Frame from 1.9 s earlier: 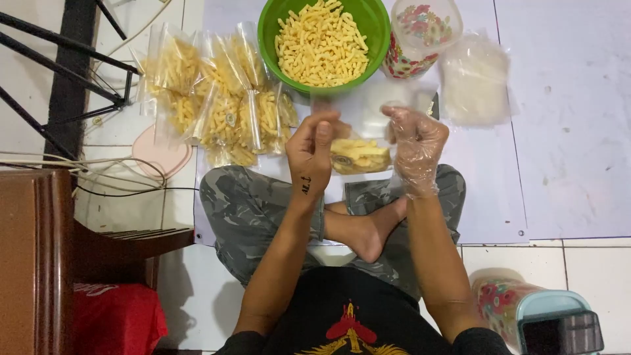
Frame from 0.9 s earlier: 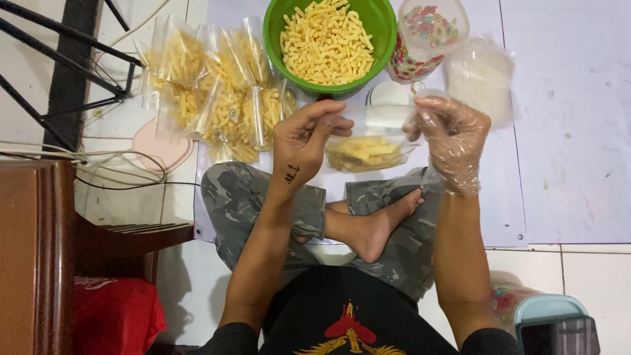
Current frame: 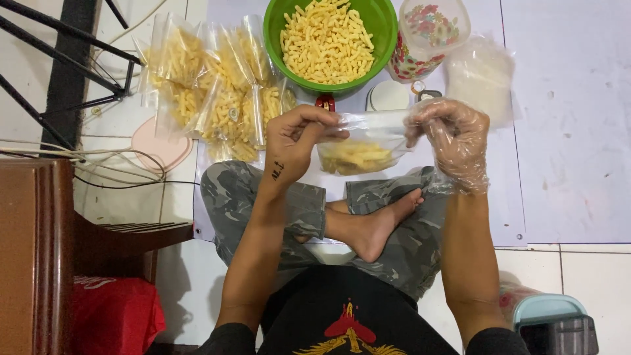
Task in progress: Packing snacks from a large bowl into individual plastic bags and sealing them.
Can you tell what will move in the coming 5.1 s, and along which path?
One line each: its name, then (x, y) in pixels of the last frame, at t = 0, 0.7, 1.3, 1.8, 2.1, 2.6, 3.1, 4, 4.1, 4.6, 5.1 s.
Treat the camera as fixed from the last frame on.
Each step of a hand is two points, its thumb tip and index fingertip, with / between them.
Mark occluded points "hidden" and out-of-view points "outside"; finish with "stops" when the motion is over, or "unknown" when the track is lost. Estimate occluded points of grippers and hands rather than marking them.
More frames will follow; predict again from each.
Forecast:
clear bag of yellow snacks: (362, 146) (363, 141) (364, 130) (365, 140) (366, 136) (368, 142) (366, 140) (371, 137) (373, 134) (369, 152) (375, 147)
left hand: (326, 117)/(335, 121) (337, 120)/(341, 110) (336, 119)/(340, 107) (330, 120)/(345, 113) (339, 121)/(346, 110) (332, 119)/(349, 111) (337, 120)/(342, 113) (338, 117)/(345, 112) (342, 120)/(347, 118) (344, 126)/(345, 124) (340, 126)/(349, 125)
right hand: (420, 113)/(417, 121) (406, 113)/(407, 108) (404, 117)/(410, 111) (407, 114)/(406, 111) (402, 116)/(410, 108) (407, 114)/(410, 110) (401, 114)/(404, 108) (401, 114)/(409, 108) (407, 115)/(408, 113) (390, 131)/(386, 131) (418, 134)/(419, 128)

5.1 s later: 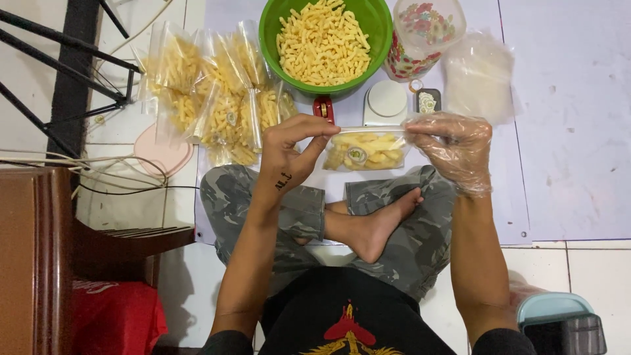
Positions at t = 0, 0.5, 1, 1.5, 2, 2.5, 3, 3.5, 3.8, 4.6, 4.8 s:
clear bag of yellow snacks: (366, 149) (371, 144) (372, 141) (362, 152) (359, 149) (360, 157) (365, 147) (373, 160) (370, 166) (419, 125) (414, 134)
left hand: (330, 129)/(338, 128) (326, 137)/(342, 124) (341, 128)/(344, 128) (345, 134)/(346, 135) (345, 125)/(344, 127) (363, 138)/(358, 137) (338, 126)/(328, 128) (367, 143)/(362, 144) (359, 146)/(354, 148) (306, 154)/(310, 148) (321, 209)/(305, 195)
right hand: (409, 134)/(410, 128) (411, 132)/(410, 132) (430, 138)/(417, 140) (373, 140)/(364, 137) (380, 137)/(377, 136) (371, 138)/(365, 139) (391, 130)/(387, 134) (388, 138)/(388, 144) (404, 145)/(406, 152) (441, 118)/(435, 120) (437, 126)/(430, 130)

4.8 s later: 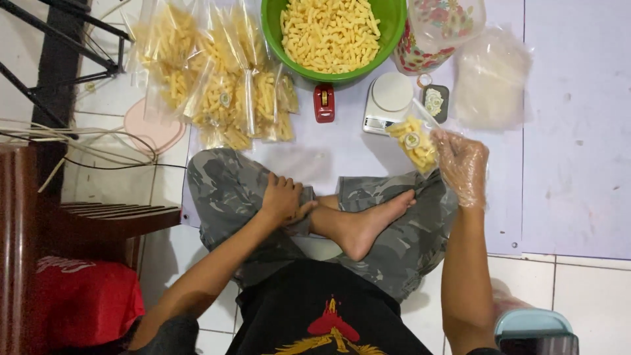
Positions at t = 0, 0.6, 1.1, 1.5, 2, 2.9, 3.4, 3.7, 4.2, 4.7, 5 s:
clear bag of yellow snacks: (416, 138) (403, 140) (397, 141) (380, 149) (375, 150) (370, 152) (371, 151) (371, 147) (377, 143) (377, 150) (384, 156)
left hand: (313, 204)/(298, 187) (289, 163)/(293, 159) (329, 112)/(316, 112) (327, 112)/(320, 109) (321, 106)/(325, 112) (324, 111)/(323, 116) (319, 119)/(318, 127) (317, 119)/(316, 128) (314, 124)/(316, 134) (367, 137)/(373, 134) (389, 143)/(395, 126)
right hand: (441, 133)/(433, 136) (424, 130)/(418, 136) (415, 132)/(409, 137) (396, 140)/(391, 143) (391, 141)/(386, 143) (387, 143)/(381, 143) (390, 144)/(385, 145) (389, 139)/(383, 141) (398, 134)/(391, 136) (394, 139)/(388, 156) (400, 144)/(392, 166)

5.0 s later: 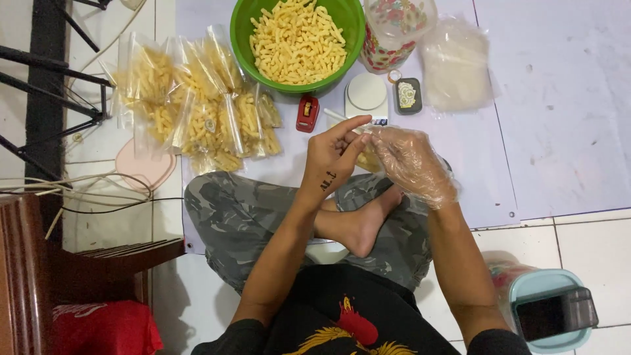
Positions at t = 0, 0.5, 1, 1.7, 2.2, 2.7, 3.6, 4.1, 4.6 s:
clear bag of yellow snacks: (363, 148) (362, 150) (362, 156) (361, 162) (165, 87) (162, 73) (192, 73) stops
left hand: (365, 135)/(368, 118) (364, 138)/(359, 123) (356, 141)/(340, 131) (355, 151)/(352, 149) (155, 105)/(167, 114) (160, 78)/(159, 84) (212, 86)/(218, 79) (232, 102)/(241, 99) (255, 121)/(264, 121)
right hand: (373, 133)/(371, 155) (371, 141)/(361, 149) (371, 139)/(374, 138) (361, 154)/(364, 147) (378, 137)/(379, 130) (427, 120)/(426, 117) (447, 75)/(451, 84) (436, 56)/(433, 48) (488, 29)/(486, 29)

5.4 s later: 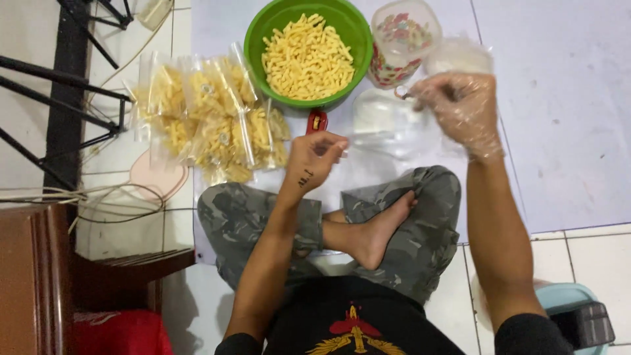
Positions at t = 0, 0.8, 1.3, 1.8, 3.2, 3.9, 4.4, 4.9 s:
empty clear plastic bag: (380, 143) (320, 146) (343, 133) (362, 133) (344, 194) (347, 197) (346, 193) (344, 188)
empty clear plastic bag: (392, 123) (405, 147) (462, 90) hidden hidden hidden hidden hidden
left hand: (347, 143)/(348, 141) (303, 151)/(303, 158) (332, 138)/(333, 123) (349, 142)/(354, 122) (327, 161)/(329, 169) (323, 159)/(336, 168) (327, 164)/(333, 165) (333, 171)/(332, 174)
right hand: (416, 86)/(417, 86) (426, 131)/(427, 136) (495, 72)/(494, 67) (432, 68)/(430, 56) (339, 155)/(333, 154) (346, 153)/(345, 150) (338, 159)/(337, 155) (342, 146)/(346, 151)

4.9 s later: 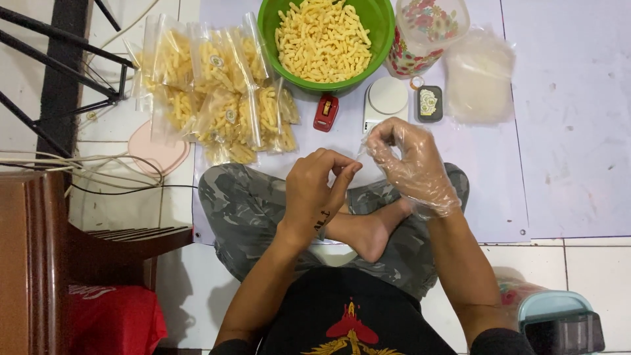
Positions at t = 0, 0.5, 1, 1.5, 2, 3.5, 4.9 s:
empty clear plastic bag: (365, 182) (368, 181) (368, 186) (370, 177) (374, 184) (336, 171) (249, 50)
left hand: (354, 163)/(352, 166) (343, 160)/(349, 164) (358, 160)/(358, 164) (347, 159)/(348, 163) (348, 158)/(354, 163) (331, 155)/(327, 135) (225, 81)/(226, 60)
right hand: (367, 137)/(370, 143) (360, 149)/(358, 152) (354, 155)/(360, 153) (376, 134)/(377, 136) (361, 139)/(363, 149) (324, 165)/(337, 168) (346, 28)/(355, 2)

